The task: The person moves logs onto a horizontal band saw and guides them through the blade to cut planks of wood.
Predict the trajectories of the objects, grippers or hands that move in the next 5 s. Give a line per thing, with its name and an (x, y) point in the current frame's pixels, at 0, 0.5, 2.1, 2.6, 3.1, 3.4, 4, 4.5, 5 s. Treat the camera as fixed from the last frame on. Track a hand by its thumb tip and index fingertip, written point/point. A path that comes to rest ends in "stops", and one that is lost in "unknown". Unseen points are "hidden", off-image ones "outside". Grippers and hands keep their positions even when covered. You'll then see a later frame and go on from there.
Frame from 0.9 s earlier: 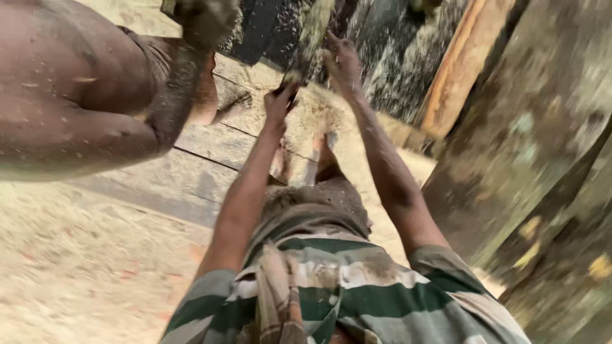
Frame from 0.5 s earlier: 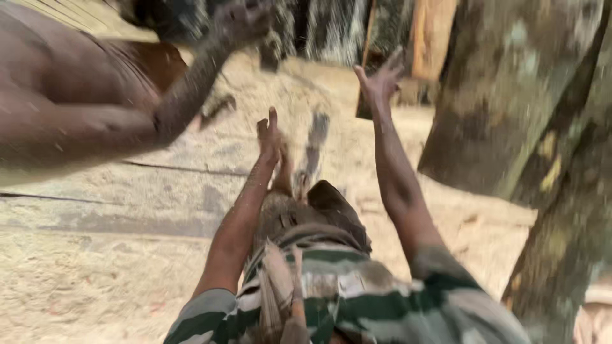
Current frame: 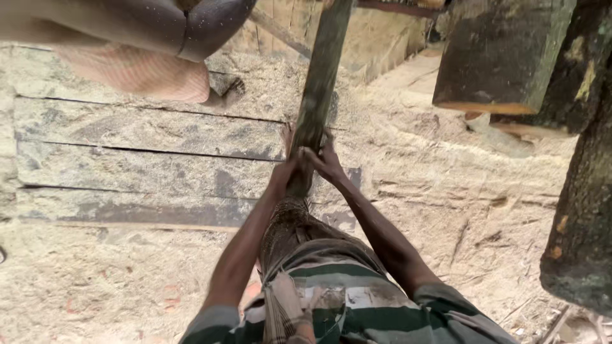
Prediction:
narrow dark bark-covered slab: (318, 91) (295, 94) outside hidden hidden hidden hidden hidden hidden
pale plank with orange edge: outside outside outside (384, 24) (342, 68) (342, 109) (296, 135) (297, 63) outside
left hand: (305, 155)/(301, 150) (282, 191)/(284, 196) outside (314, 2)/outside (323, 107)/(319, 117) (325, 146)/(314, 147) (284, 227)/(279, 222) (281, 149)/(278, 151) (282, 67)/(288, 35)
right hand: (303, 134)/(322, 109) (291, 108)/(311, 83) unknown

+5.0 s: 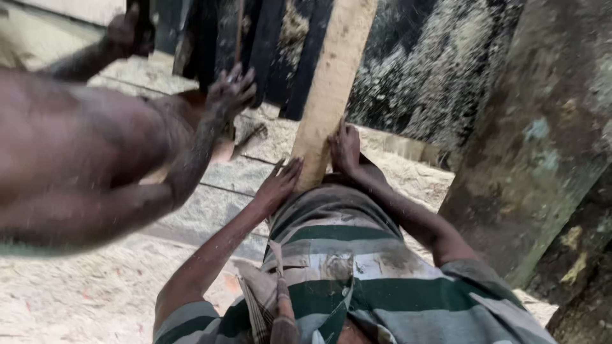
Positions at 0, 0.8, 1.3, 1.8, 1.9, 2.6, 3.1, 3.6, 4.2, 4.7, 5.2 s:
pale plank with orange edge: (335, 86) outside outside hidden hidden hidden hidden hidden hidden hidden hidden
thick mossy bark-covered slab: hidden hidden hidden hidden hidden (472, 127) (353, 182) (317, 226) (331, 150) (359, 51) (373, 16)
left hand: (293, 186)/(303, 161) (358, 10)/outside (323, 184)/(330, 171) (332, 182)/(332, 172) (350, 182)/(350, 171) (440, 175)/(427, 167) (327, 234)/(319, 214) (297, 296)/(293, 281) (317, 185)/(315, 184) (320, 111)/(311, 135) (283, 227)/(285, 237)
right hand: (324, 131)/(342, 104) (383, 69)/(420, 35) (446, 193)/(453, 189) unknown

